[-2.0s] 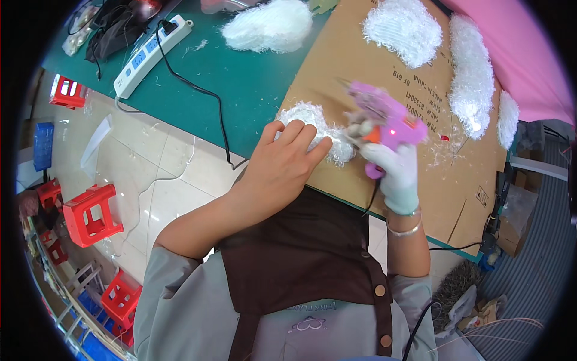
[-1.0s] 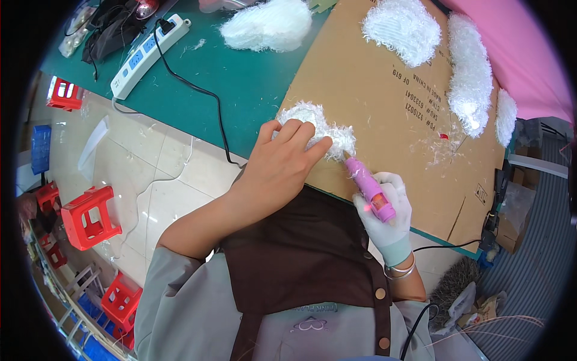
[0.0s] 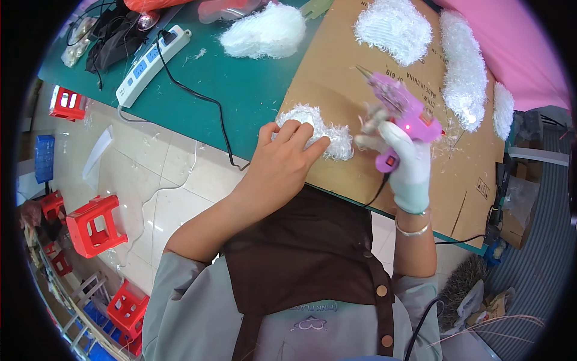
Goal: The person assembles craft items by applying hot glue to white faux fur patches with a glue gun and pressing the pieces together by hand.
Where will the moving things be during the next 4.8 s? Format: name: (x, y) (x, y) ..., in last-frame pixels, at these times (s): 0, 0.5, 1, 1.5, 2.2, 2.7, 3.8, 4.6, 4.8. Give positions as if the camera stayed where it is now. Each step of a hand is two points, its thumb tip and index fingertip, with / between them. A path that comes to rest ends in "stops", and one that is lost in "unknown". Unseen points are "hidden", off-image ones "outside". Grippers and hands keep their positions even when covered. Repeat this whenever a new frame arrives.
pink hot glue gun: (403, 110) (391, 125) (406, 110) (422, 147) (430, 156) (463, 189) (465, 182) stops
white faux fur patch: (316, 132) (315, 133) (311, 138) (311, 138) (311, 138) (329, 135) (308, 130) (378, 137) (376, 134)
left hand: (302, 156)/(323, 141) (300, 155)/(320, 139) (280, 146)/(271, 102) (300, 148)/(292, 108) (237, 98)/(249, 86) (324, 148)/(311, 112) (223, 133)/(224, 144) (256, 137)/(257, 125) (349, 149)/(357, 115)
right hand: (385, 127)/(376, 111) (370, 143)/(360, 122) (390, 120)/(388, 104) (408, 155)/(402, 139) (419, 161)/(416, 152) (468, 188)/(458, 188) (291, 144)/(291, 93) (427, 121)/(429, 108) (382, 158)/(402, 129)

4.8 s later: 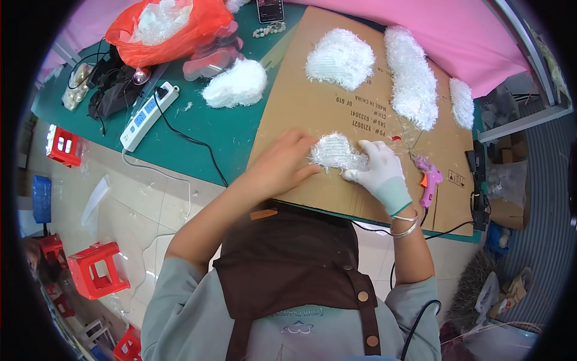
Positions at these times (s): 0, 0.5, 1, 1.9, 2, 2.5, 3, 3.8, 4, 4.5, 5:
white faux fur patch: (337, 153) (342, 162) (363, 86) hidden hidden hidden hidden hidden hidden hidden hidden
left hand: (314, 169)/(316, 140) (332, 164)/(330, 144) (352, 82)/(350, 73) (395, 209)/(387, 204) (393, 204)/(386, 204) (405, 224)/(412, 214) (425, 235)/(421, 227) (389, 140)/(393, 136) (390, 141)/(393, 137) (390, 137)/(391, 132) (185, 86)/(191, 82)
right hand: (346, 172)/(360, 145) (349, 179)/(359, 161) (414, 200)/(414, 194) (442, 162)/(423, 127) (447, 165)/(432, 130) (461, 179)/(456, 156) (475, 179)/(471, 154) (435, 191)/(433, 187) (433, 192)/(432, 188) (431, 188)/(431, 183) (442, 192)/(437, 189)

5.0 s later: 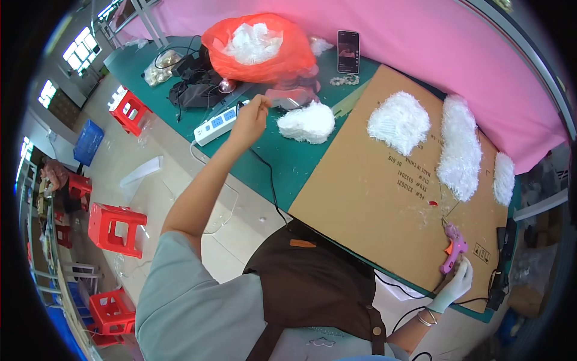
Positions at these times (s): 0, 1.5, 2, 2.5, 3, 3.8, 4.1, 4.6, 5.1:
white faux fur patch: hidden (272, 95) (366, 214) (361, 213) stops
stack of translucent plastic cutouts: hidden hidden hidden hidden hidden (295, 98) (296, 98) (318, 112) (342, 166)
left hand: (263, 109)/(269, 107) (256, 83)/(272, 79) (345, 199)/(355, 197) (335, 192)/(330, 182) (302, 110)/(298, 92) (282, 112)/(286, 94) (276, 110)/(282, 96) (308, 126)/(309, 107) (325, 177)/(332, 154)
right hand: (465, 261)/(461, 258) (352, 141)/(353, 123) (423, 230)/(417, 217) (363, 231)/(379, 212) (408, 232)/(419, 217) (413, 233)/(416, 222) (413, 233)/(415, 223) (406, 206)/(404, 197) (367, 162)/(352, 157)

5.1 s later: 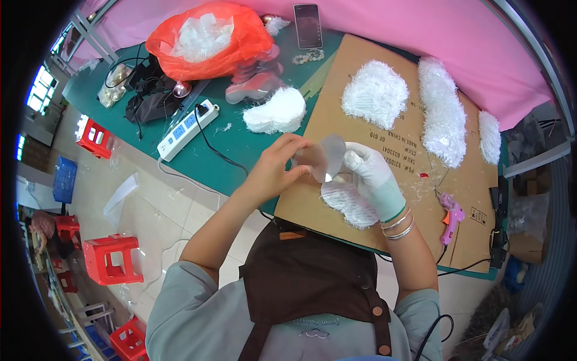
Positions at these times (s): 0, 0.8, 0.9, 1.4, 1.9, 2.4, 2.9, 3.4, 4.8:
stack of translucent plastic cutouts: (322, 157) (314, 151) (312, 152) (303, 148) (307, 147) (307, 142) (309, 143) (316, 148) (297, 148)
clear plastic cutout: hidden hidden hidden hidden hidden (339, 137) (339, 137) (342, 142) (352, 203)
left hand: (306, 171)/(309, 146) (297, 165)/(300, 145) (295, 165)/(298, 146) (285, 153)/(285, 133) (299, 151)/(297, 129) (321, 155)/(314, 133) (325, 156)/(315, 132) (317, 152)/(314, 143) (317, 215)/(323, 201)
right hand: (351, 151)/(331, 145) (329, 157)/(333, 128) (329, 153)/(331, 131) (320, 139)/(323, 127) (327, 137)/(332, 116) (359, 127)/(341, 121) (366, 132)/(344, 131) (357, 138)/(359, 126) (379, 207)/(378, 204)

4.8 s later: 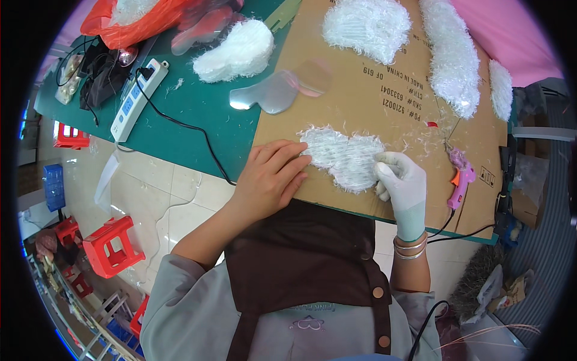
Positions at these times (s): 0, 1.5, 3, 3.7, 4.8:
pink hot glue gun: (463, 174) (461, 170) (356, 159) (384, 177) (398, 183)
left hand: (300, 176)/(306, 159) (332, 212)/(347, 172) (328, 193)/(344, 170) (323, 196)/(345, 171) (322, 200)/(344, 170)
right hand: (378, 163)/(377, 158) (452, 187)/(460, 185) (354, 178)/(367, 164) (375, 195)/(387, 188) (384, 199)/(394, 189)

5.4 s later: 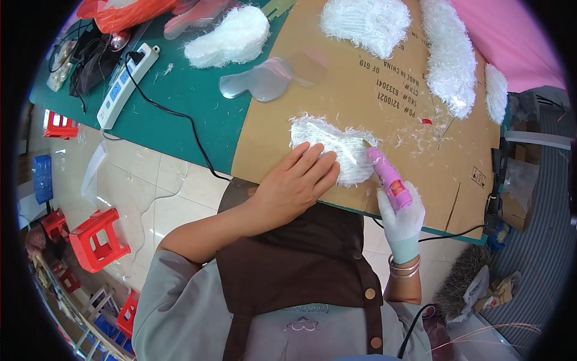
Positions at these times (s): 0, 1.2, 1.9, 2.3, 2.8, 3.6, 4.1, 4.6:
pink hot glue gun: (389, 178) (394, 197) (381, 210) (379, 209) (370, 215) (355, 198) (362, 213) (379, 215)
right hand: (377, 193)/(390, 191) (379, 210)/(389, 203) (370, 221)/(381, 219) (370, 221)/(381, 222) (362, 227)/(371, 226) (347, 213)/(359, 204) (354, 225)/(367, 224) (366, 225)/(377, 228)

